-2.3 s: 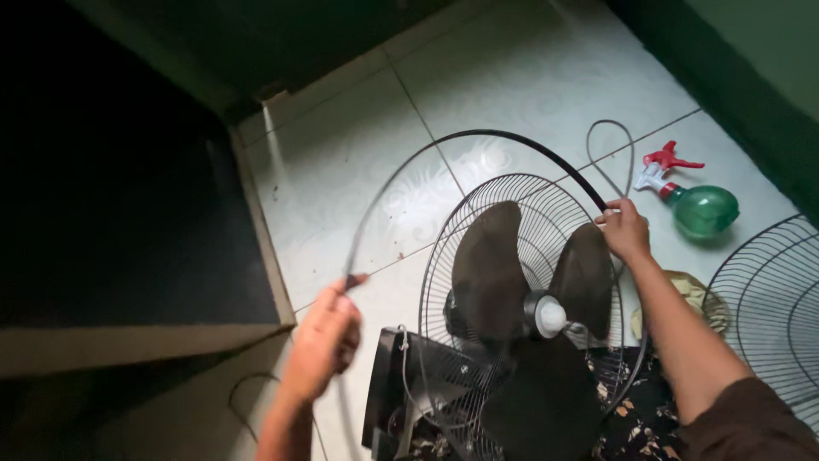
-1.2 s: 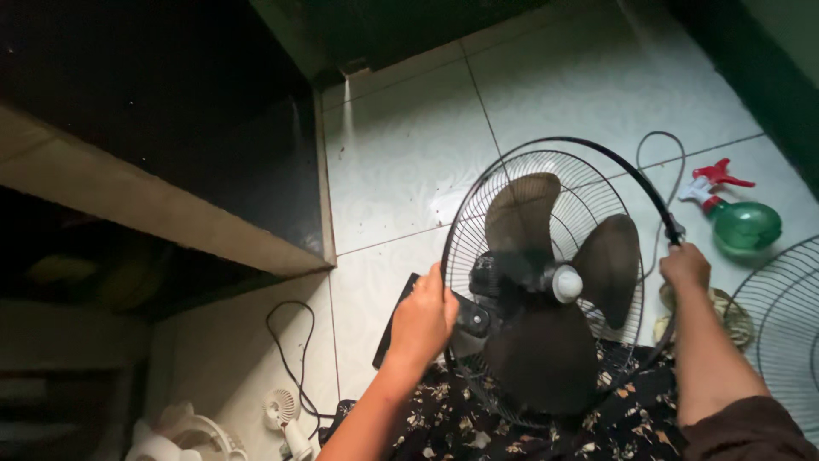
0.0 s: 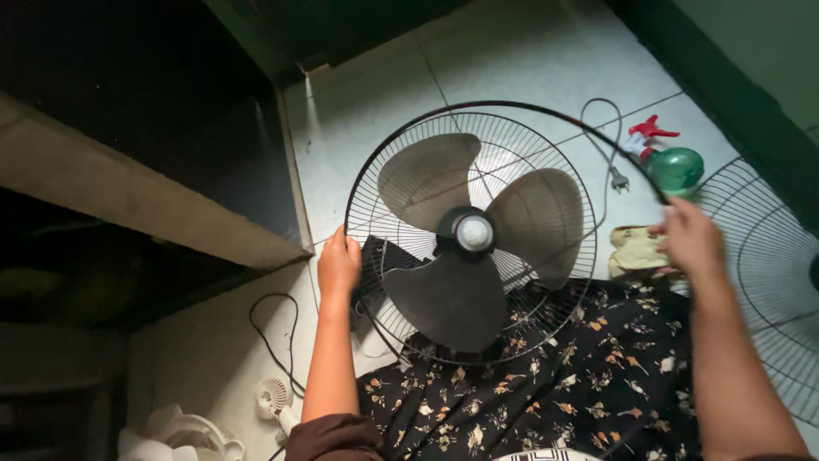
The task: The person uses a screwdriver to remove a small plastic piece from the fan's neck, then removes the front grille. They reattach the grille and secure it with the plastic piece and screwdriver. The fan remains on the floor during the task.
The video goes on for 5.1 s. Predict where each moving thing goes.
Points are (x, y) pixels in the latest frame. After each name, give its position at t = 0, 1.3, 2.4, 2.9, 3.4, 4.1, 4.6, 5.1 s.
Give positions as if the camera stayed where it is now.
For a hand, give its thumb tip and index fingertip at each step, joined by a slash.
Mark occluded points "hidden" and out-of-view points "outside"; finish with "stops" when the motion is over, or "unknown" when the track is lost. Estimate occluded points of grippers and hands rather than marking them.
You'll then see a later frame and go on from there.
black plastic grille rim ring: (509, 250) (478, 259) (478, 263) (475, 266) (463, 251) (461, 237) (465, 230) (457, 222)
black three-blade electric fan: (466, 236) (472, 238) (473, 241) (472, 244) (466, 224) (465, 226) (469, 220) (459, 213)
left hand: (350, 238)/(347, 225) (354, 221)/(350, 204) (355, 224)/(351, 207) (354, 222)/(349, 204) (347, 217)/(339, 202) (346, 222)/(338, 207) (350, 221)/(341, 206) (341, 220)/(331, 207)
right hand: (668, 213)/(665, 202) (600, 247)/(592, 242) (602, 254)/(592, 247) (600, 265)/(593, 257) (588, 288)/(589, 274) (577, 286)/(575, 273) (570, 287)/(580, 268) (551, 311)/(552, 279)

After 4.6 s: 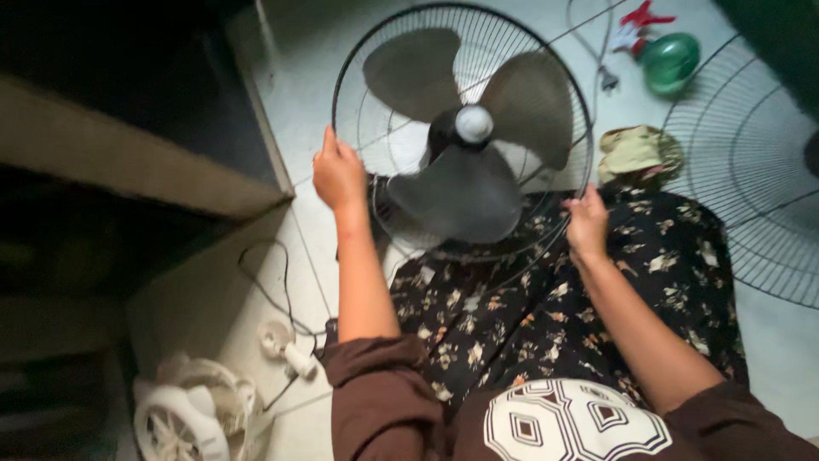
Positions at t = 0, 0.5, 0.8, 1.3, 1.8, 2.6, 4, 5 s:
black plastic grille rim ring: (463, 143) (455, 134) (448, 128) (443, 119) (434, 108) (433, 98) (436, 87) (437, 121)
black three-blade electric fan: (466, 134) (453, 127) (445, 121) (433, 110) (418, 100) (415, 93) (430, 76) (438, 90)
left hand: (340, 143)/(329, 127) (330, 141)/(318, 128) (324, 139)/(310, 130) (311, 140)/(311, 129) (311, 150)/(307, 134) (313, 146)/(311, 131) (436, 195)/(447, 180) (372, 191)/(378, 188)
right hand: (572, 195)/(582, 175) (555, 220)/(555, 187) (533, 222)/(532, 193) (522, 204)/(515, 174) (501, 168)/(500, 155) (474, 167)/(474, 154) (461, 207)/(487, 187) (488, 229)/(513, 211)

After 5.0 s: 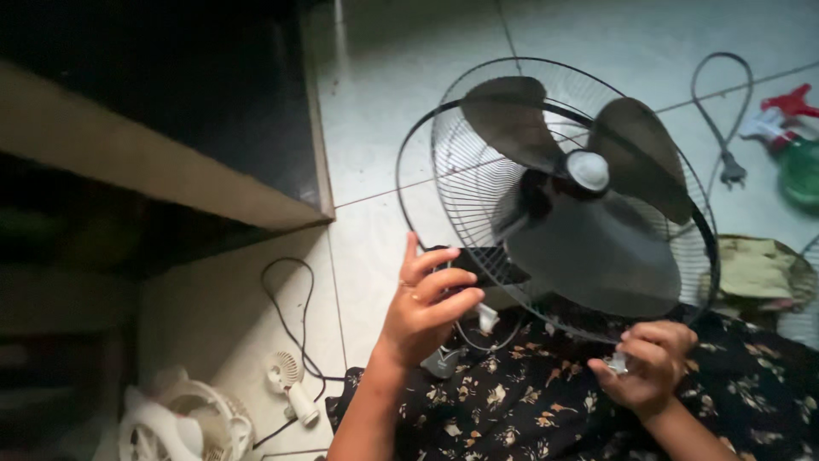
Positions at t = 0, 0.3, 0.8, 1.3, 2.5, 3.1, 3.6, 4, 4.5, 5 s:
black plastic grille rim ring: (558, 224) (574, 190) (574, 197) (585, 193) (583, 205) (583, 198) (580, 205) (581, 201) (577, 203) (587, 197)
left hand: (467, 295)/(478, 299) (489, 283)/(498, 297) (476, 281)/(488, 297) (493, 286)/(502, 308) (498, 292)/(502, 310) (486, 281)/(495, 304) (482, 278)/(488, 300) (484, 278)/(491, 302) (496, 288)/(505, 291) (502, 261)/(518, 252)
right hand: (588, 360)/(624, 346) (587, 361)/(622, 348) (584, 367)/(621, 352) (581, 373)/(616, 359) (580, 376)/(614, 360) (577, 376)/(611, 360) (577, 378)/(610, 363) (577, 379)/(610, 362) (580, 368)/(616, 353) (578, 348)/(618, 337)

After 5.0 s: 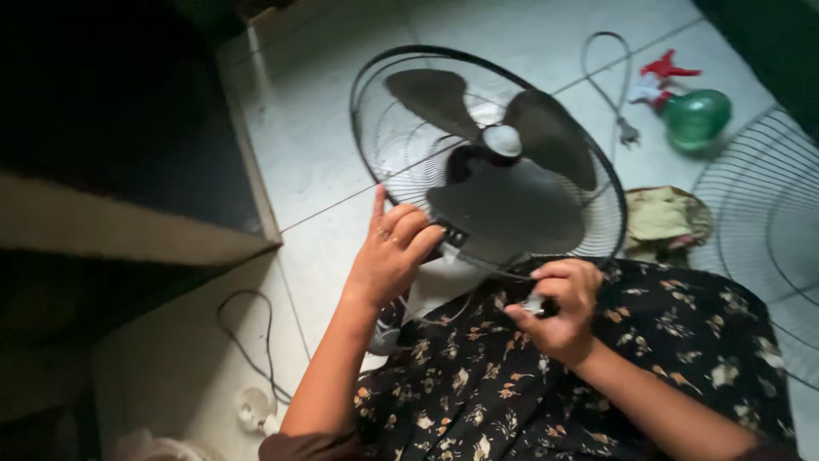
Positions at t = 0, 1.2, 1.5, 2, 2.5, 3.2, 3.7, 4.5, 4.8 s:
black plastic grille rim ring: (489, 166) (520, 164) (498, 163) (470, 133) (461, 139) (479, 147) (487, 149) (498, 172) (479, 180)
black three-blade electric fan: (490, 156) (503, 195) (503, 195) (503, 195) (494, 190) (499, 193) (495, 193) (498, 206) (478, 198)
left hand: (428, 242)/(439, 230) (450, 312)/(459, 314) (446, 309)/(456, 312) (405, 275)/(389, 254) (392, 241)/(374, 222) (400, 250)/(378, 226) (396, 253)/(374, 228) (389, 263)/(367, 235) (359, 261)/(334, 237)
right hand: (506, 308)/(539, 290) (625, 285)/(599, 253) (430, 96)/(399, 73) (372, 135)/(372, 122) (374, 145)/(375, 132) (414, 73)/(395, 66) (434, 45)/(416, 33) (550, 50)/(547, 48) (548, 57)/(547, 42)

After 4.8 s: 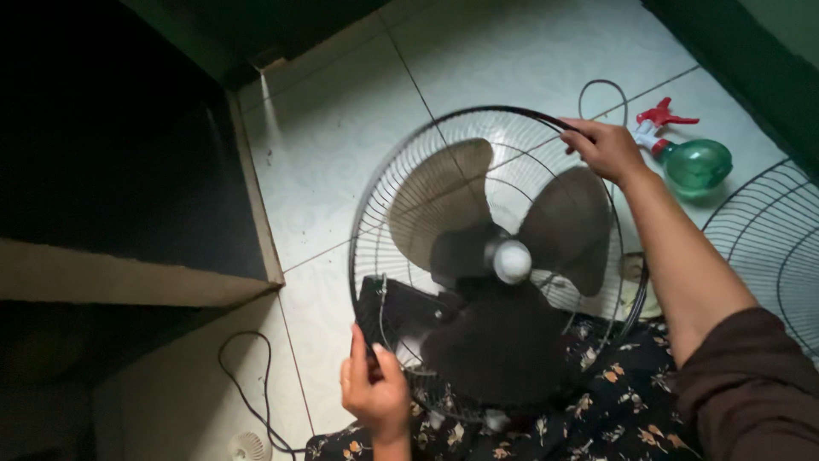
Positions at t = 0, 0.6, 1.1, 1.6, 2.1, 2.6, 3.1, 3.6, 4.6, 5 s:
black plastic grille rim ring: (499, 262) (486, 291) (481, 299) (481, 302) (481, 303) (479, 295) (482, 300) (478, 285) (476, 273) (475, 267)
black three-blade electric fan: (493, 262) (468, 250) (465, 251) (466, 251) (468, 251) (470, 243) (471, 233) (470, 225) stops
left hand: (379, 348)/(355, 325) (335, 318)/(314, 295) (331, 317)/(311, 296) (332, 319)/(312, 297) (333, 319)/(313, 296) (331, 306)/(312, 282) (332, 291)/(314, 267) (334, 288)/(317, 265) (338, 298)/(321, 275) (347, 303)/(325, 282)
right hand: (565, 137)/(563, 122) (571, 154)/(569, 140) (590, 183)/(596, 171) (593, 190)/(593, 173) (596, 190)/(597, 175) (608, 199)/(612, 183) (610, 193)/(609, 177) (634, 223)/(626, 209) (637, 305)/(638, 282) (603, 347)/(618, 315)

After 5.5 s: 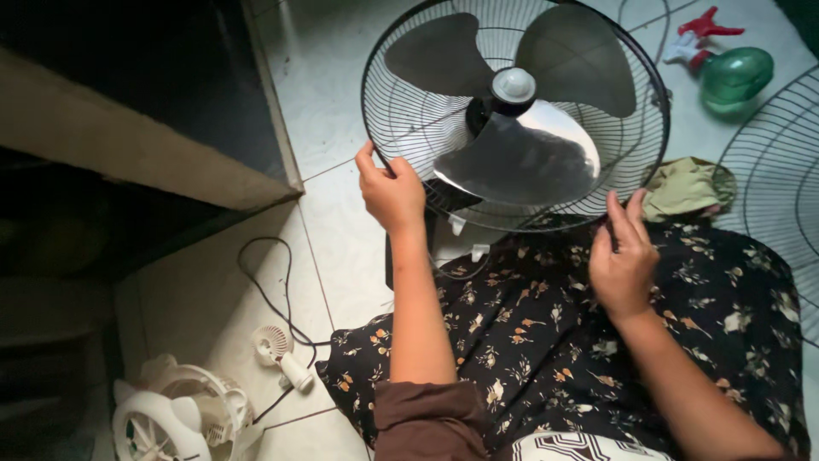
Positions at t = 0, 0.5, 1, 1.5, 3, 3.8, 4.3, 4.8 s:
black plastic grille rim ring: (514, 115) (509, 106) (514, 101) (523, 100) (527, 79) (517, 100) (503, 111) (524, 117)
black three-blade electric fan: (505, 102) (495, 99) (503, 95) (515, 97) (508, 72) (508, 111) (480, 121) (476, 130)
left hand: (394, 160)/(370, 143) (393, 159)/(378, 135) (404, 159)/(401, 138) (467, 163)/(465, 171) (539, 179)/(551, 142) (519, 162)/(534, 149) (504, 161)/(518, 146) (496, 157)/(505, 142)
right hand: (603, 226)/(613, 191) (584, 217)/(579, 201) (552, 222)/(534, 210) (564, 222)/(543, 210) (592, 170)/(574, 151) (576, 312)/(584, 263) (582, 306)/(570, 290) (442, 293)/(459, 238)

